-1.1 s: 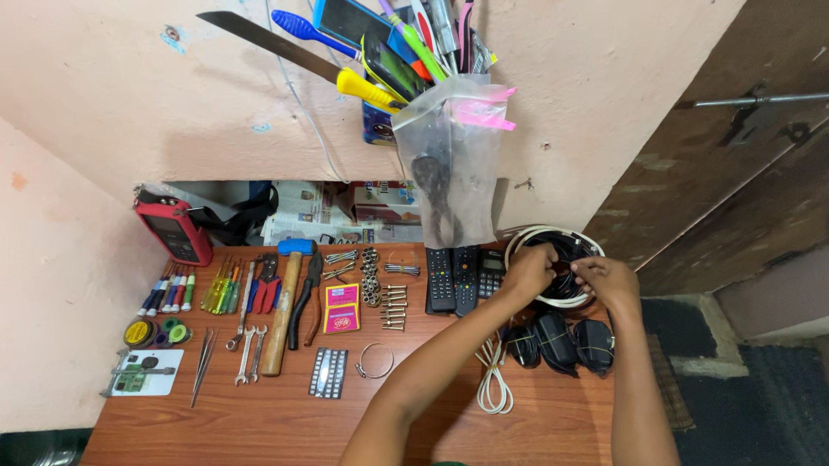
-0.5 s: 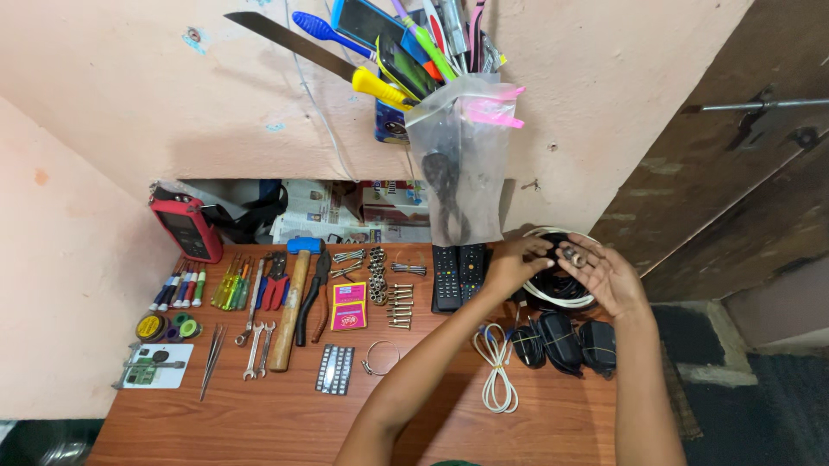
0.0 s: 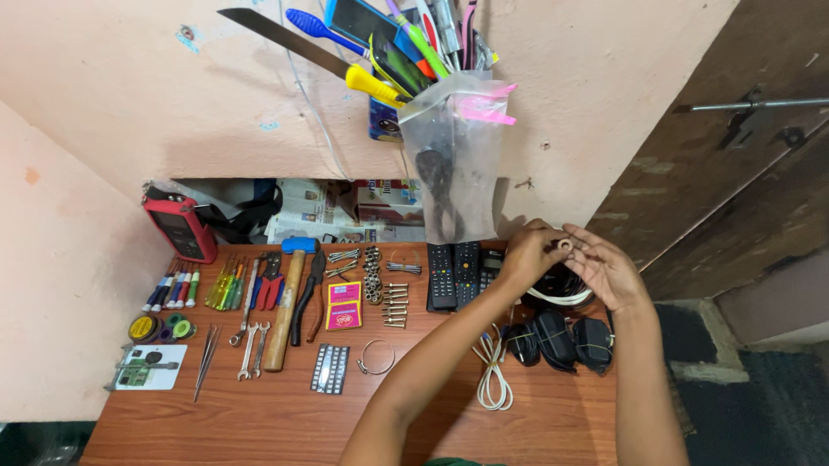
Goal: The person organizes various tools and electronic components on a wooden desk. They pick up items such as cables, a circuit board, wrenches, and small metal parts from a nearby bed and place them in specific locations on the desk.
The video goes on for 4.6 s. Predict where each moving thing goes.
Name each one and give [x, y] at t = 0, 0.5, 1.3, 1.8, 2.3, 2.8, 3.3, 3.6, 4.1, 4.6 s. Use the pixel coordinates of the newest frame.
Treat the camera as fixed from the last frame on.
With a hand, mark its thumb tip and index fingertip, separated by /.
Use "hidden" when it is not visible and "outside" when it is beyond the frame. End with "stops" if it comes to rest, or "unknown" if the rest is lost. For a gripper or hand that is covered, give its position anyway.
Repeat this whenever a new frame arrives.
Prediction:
large metal nut: [565, 245] [540, 253] [529, 260] [454, 296] [421, 337] stops
small silver metal nut: hidden hidden hidden [442, 298] [376, 325] [380, 350] [376, 351] [377, 362] [377, 362] hidden
left hand: [568, 254]/[566, 234] [547, 262]/[539, 256] [534, 270]/[527, 251] [457, 309]/[449, 289] [371, 329]/[375, 321] [376, 355]/[373, 347] [368, 352]/[373, 345] [368, 352]/[367, 343] [368, 369]/[344, 334] [319, 409]/[273, 383]
right hand: [586, 247]/[565, 227] [599, 249]/[591, 243] [576, 233]/[569, 228] [462, 297]/[463, 292] [423, 334]/[426, 329] [427, 338]/[433, 323] [423, 350]/[432, 329] [422, 352]/[430, 331] [403, 374]/[408, 342] [339, 410]/[342, 361]

